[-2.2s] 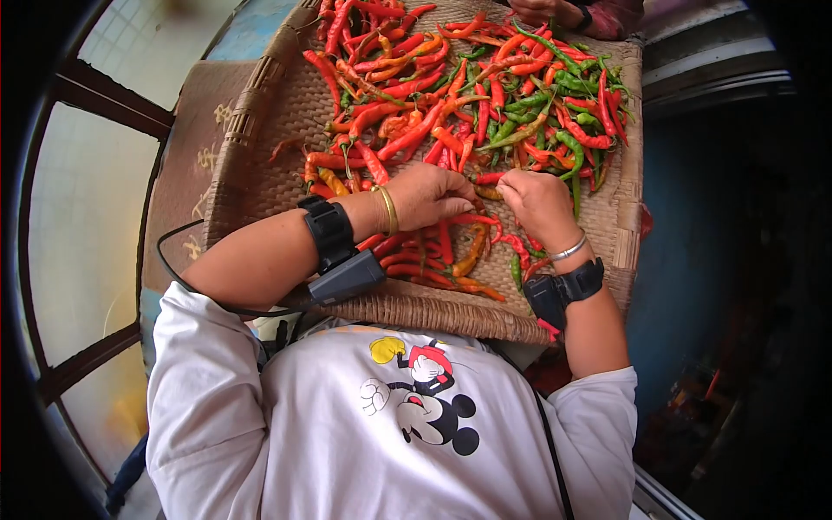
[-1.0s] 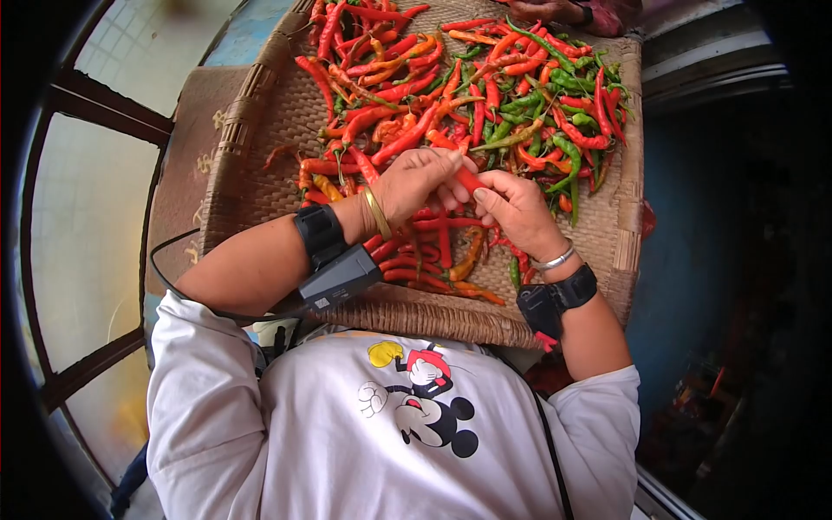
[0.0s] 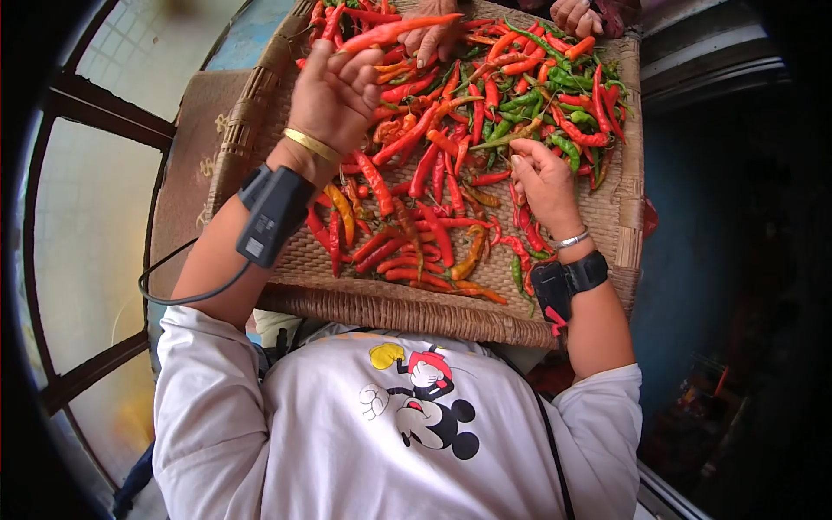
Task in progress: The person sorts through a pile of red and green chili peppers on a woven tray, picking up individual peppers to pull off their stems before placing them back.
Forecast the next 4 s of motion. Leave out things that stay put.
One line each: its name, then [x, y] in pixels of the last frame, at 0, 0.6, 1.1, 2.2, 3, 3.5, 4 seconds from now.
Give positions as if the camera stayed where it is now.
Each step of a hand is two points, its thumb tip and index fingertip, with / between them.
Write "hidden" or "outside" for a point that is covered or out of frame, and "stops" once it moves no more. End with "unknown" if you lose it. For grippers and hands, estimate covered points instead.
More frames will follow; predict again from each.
long red chili pepper: [394, 30] [381, 10] stops
long yellow-green chili pepper: [516, 134] [495, 156] [475, 174] [496, 159] [433, 42] stops
red chili pepper: [490, 178] [490, 178] hidden hidden hidden [472, 165] [482, 176]
left hand: [330, 43]/[360, 42] [458, 175]/[461, 173] [458, 192]/[460, 177] [460, 200]/[454, 194] [419, 176]/[433, 162] [453, 184]/[446, 168] [460, 205]/[469, 179]
right hand: [515, 159]/[510, 146] [509, 163]/[512, 153] [482, 180]/[478, 160] [520, 142]/[493, 147] [488, 172]/[487, 161] [485, 174]/[485, 160] [500, 152]/[488, 163]

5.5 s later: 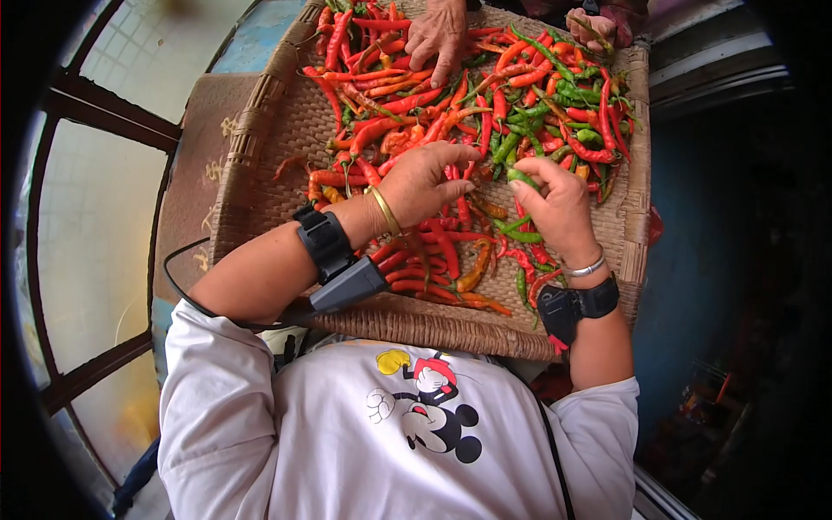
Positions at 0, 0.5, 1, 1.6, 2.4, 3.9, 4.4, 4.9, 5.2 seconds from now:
curved green chili pepper: [523, 178] [490, 197] [494, 194] [425, 33] [423, 13] stops
small green chili pepper: [520, 234] [520, 234] [520, 234] [520, 234] [508, 222] [436, 34] [436, 34] [436, 34] hidden
short olive-yellow chili pepper: [490, 208] [490, 208] [490, 208] [490, 208] [490, 208] [491, 201] [471, 183] [405, 22] hidden
left hand: [468, 180]/[475, 156] [478, 180]/[476, 197] [462, 156]/[469, 164] [426, 78]/[440, 80] [466, 197]/[467, 196] [471, 215]/[472, 212] [479, 208]/[470, 221] [417, 51]/[431, 60] [504, 164]/[511, 168]
right hand: [517, 184]/[523, 169] [483, 209]/[487, 191] [501, 183]/[491, 184] [531, 164]/[519, 168] [511, 234]/[526, 232] [498, 219]/[499, 207] [485, 204]/[475, 196] [526, 178]/[520, 177] [515, 187]/[509, 162]

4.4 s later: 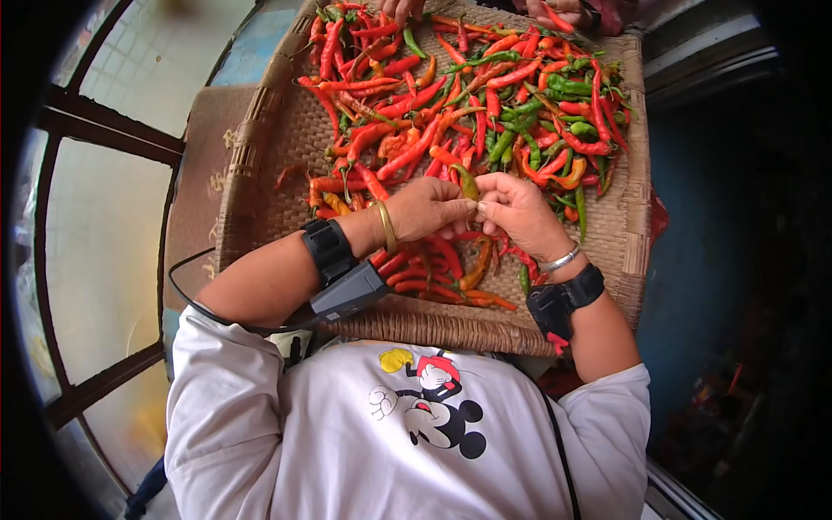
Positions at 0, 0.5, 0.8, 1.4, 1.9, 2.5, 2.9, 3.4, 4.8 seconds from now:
short olive-yellow chili pepper: [467, 182] [389, 28] hidden hidden hidden hidden hidden hidden hidden
light green chili pepper: hidden hidden hidden hidden hidden [465, 129] [494, 176] [451, 61] [451, 61]
long wrinkled green chili pepper: hidden hidden hidden hidden hidden hidden hidden [505, 145] [526, 156]
left hand: [475, 206]/[468, 220] [403, 56]/[418, 63] [497, 161]/[505, 165] [456, 192]/[454, 179] [483, 229]/[485, 211] [469, 159]/[474, 171] [478, 197]/[480, 196] [464, 160]/[469, 152] [496, 188]/[494, 202]
right hand: [481, 202]/[471, 195] [522, 174]/[517, 174] [512, 184]/[504, 160] [487, 143]/[478, 151] [532, 144]/[521, 148] [471, 203]/[479, 199] [499, 164]/[499, 153] [526, 165]/[540, 155] [512, 156]/[507, 148]

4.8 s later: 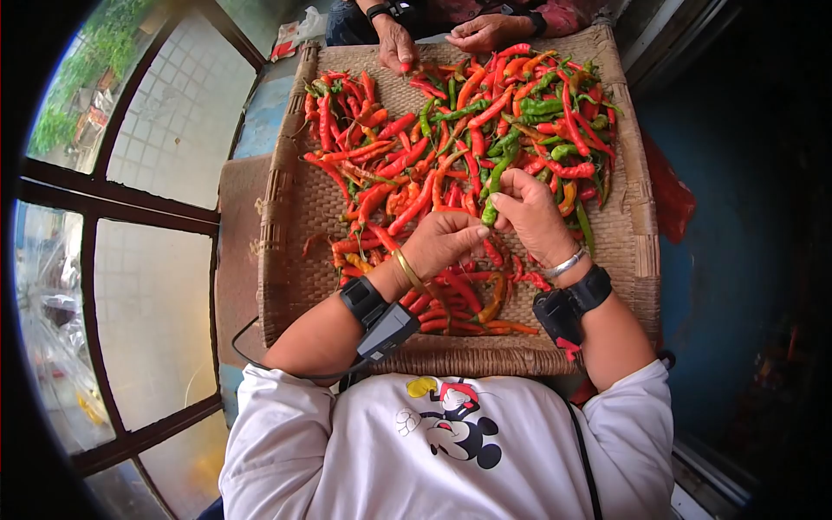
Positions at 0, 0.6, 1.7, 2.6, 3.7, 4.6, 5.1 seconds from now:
long wrinkled green chili pepper: [493, 199] [422, 129] stops
straight green chili pepper: hidden [486, 189] [485, 216] [354, 133] stops
slender dark green chili pepper: hidden hidden hidden [476, 184] [317, 55] [356, 90] [356, 90]
thick green chili pepper: hidden hidden hidden hidden hidden [488, 175] [473, 214]
left hand: [483, 228]/[487, 240] [413, 154]/[408, 141] [486, 242]/[484, 243] [463, 208]/[470, 204] [466, 217]/[473, 215] [467, 216]/[464, 188] [481, 233]/[481, 210]
right hand: [492, 195]/[488, 189] [497, 195]/[496, 184] [509, 168]/[494, 191] [495, 206]/[495, 201] [502, 195]/[498, 191] [490, 203]/[482, 196] [489, 214]/[478, 207]

